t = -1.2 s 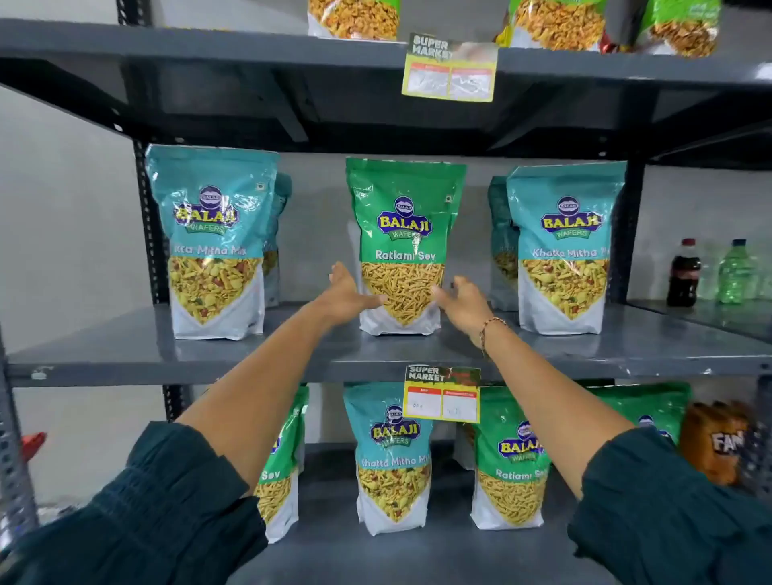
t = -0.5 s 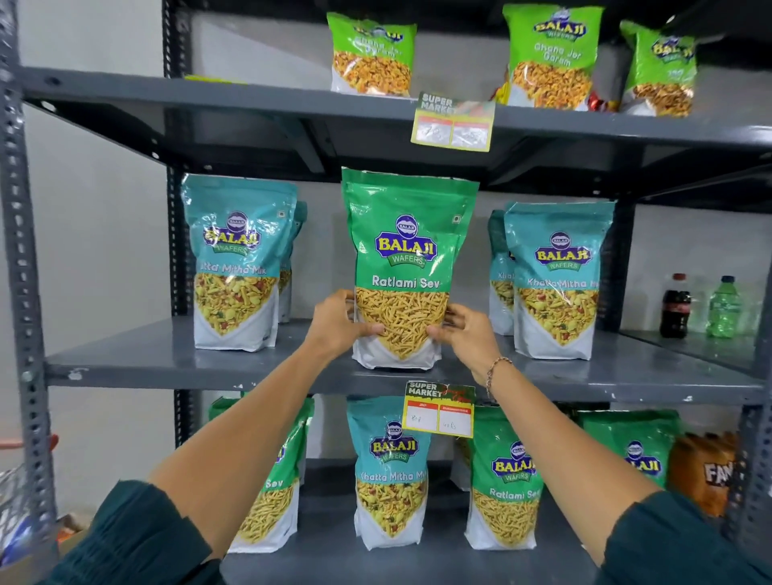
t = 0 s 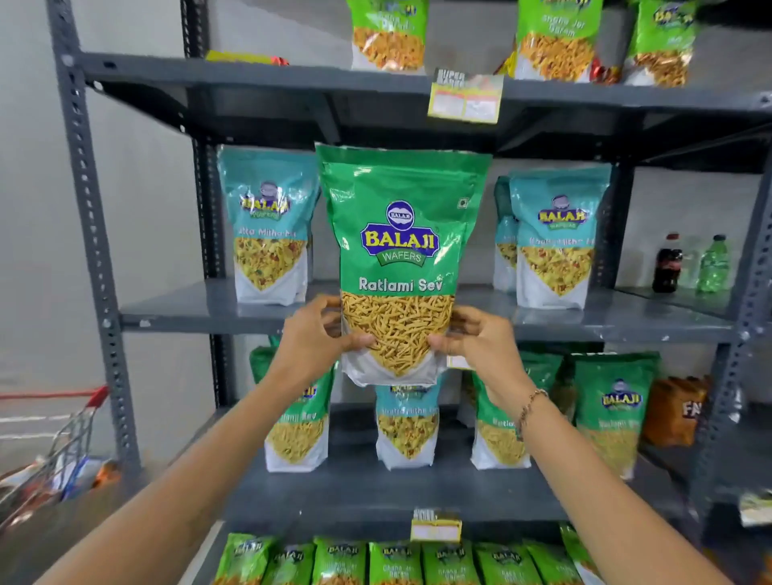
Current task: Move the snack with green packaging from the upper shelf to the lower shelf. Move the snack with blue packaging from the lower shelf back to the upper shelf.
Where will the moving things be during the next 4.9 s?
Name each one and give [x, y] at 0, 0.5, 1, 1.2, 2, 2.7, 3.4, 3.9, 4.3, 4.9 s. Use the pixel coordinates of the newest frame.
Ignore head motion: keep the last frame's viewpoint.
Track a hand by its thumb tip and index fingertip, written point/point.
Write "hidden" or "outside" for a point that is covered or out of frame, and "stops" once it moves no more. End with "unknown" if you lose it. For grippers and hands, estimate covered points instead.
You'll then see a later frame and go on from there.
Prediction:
green Balaji Ratlami Sev pouch: [399, 263] [340, 411] [308, 416] [309, 418] [319, 425] stops
blue Balaji Khatta Mitha pouch: [407, 419] [407, 419] [407, 419] [407, 419] [407, 419] [407, 392] [444, 430] [450, 385] [429, 265] [422, 225]
left hand: [379, 343]/[352, 309] [319, 486]/[294, 457] [295, 468]/[274, 450] [294, 471]/[274, 449] [322, 492]/[299, 492] [393, 439]/[374, 425] [412, 484]/[402, 480] [404, 451]/[391, 446] [383, 338]/[375, 331] [394, 275]/[389, 273]
right hand: [426, 343]/[436, 316] [366, 482]/[378, 453] [328, 472]/[338, 450] [327, 469]/[337, 449] [358, 472]/[364, 450] [423, 441]/[433, 429] [455, 496]/[469, 486] [461, 466]/[478, 455] [446, 346]/[461, 329] [436, 277]/[448, 267]

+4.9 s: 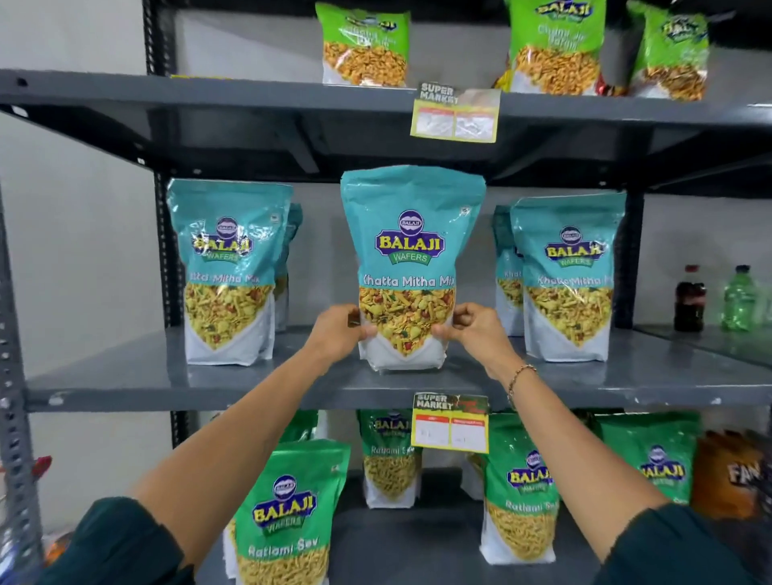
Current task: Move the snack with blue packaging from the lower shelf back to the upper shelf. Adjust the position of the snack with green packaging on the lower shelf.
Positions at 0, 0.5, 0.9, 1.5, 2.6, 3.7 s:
green Balaji Ratlami Sev pouch: [285, 521] [285, 521] [285, 521] [285, 521] [325, 498] [398, 478]
blue Balaji Khatta Mitha pouch: [409, 268] [411, 276] [412, 275] [412, 341] stops
left hand: [377, 329]/[371, 326] [385, 325]/[379, 326] [380, 325]/[371, 321] [348, 425]/[353, 429] [300, 578]/[279, 550] [377, 537]/[360, 517]
right hand: [428, 330]/[442, 318] [432, 328]/[443, 317] [439, 329]/[448, 319] [393, 426]/[391, 421] [349, 567]/[355, 547] [420, 535]/[426, 514]

